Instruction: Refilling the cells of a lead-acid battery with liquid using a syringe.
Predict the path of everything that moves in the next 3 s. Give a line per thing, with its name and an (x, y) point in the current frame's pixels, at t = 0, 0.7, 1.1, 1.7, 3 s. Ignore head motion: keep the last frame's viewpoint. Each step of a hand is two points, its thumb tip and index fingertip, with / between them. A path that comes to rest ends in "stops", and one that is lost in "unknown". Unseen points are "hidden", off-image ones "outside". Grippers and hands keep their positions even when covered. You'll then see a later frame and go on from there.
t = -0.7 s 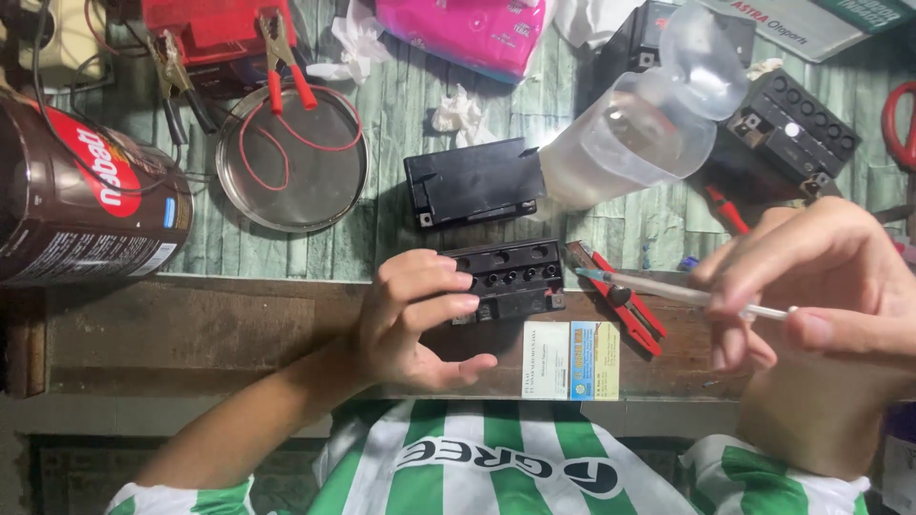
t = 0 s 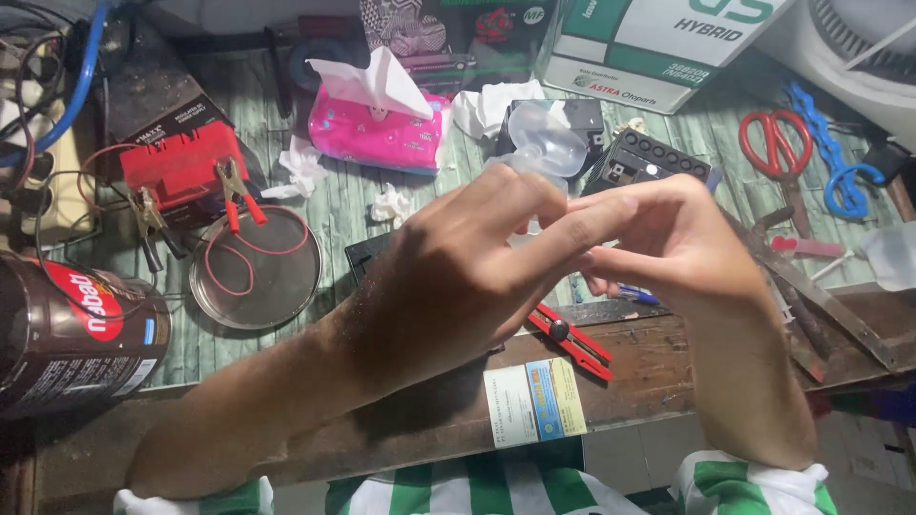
left hand: (576, 228)/(628, 199) (521, 191)/(538, 219) (533, 186)/(545, 206) (539, 199)/(548, 229) (448, 399)/(407, 298)
right hand: (575, 263)/(561, 242) (531, 225)/(528, 229) (531, 219)/(537, 217) (544, 210)/(536, 204) (698, 293)/(574, 212)

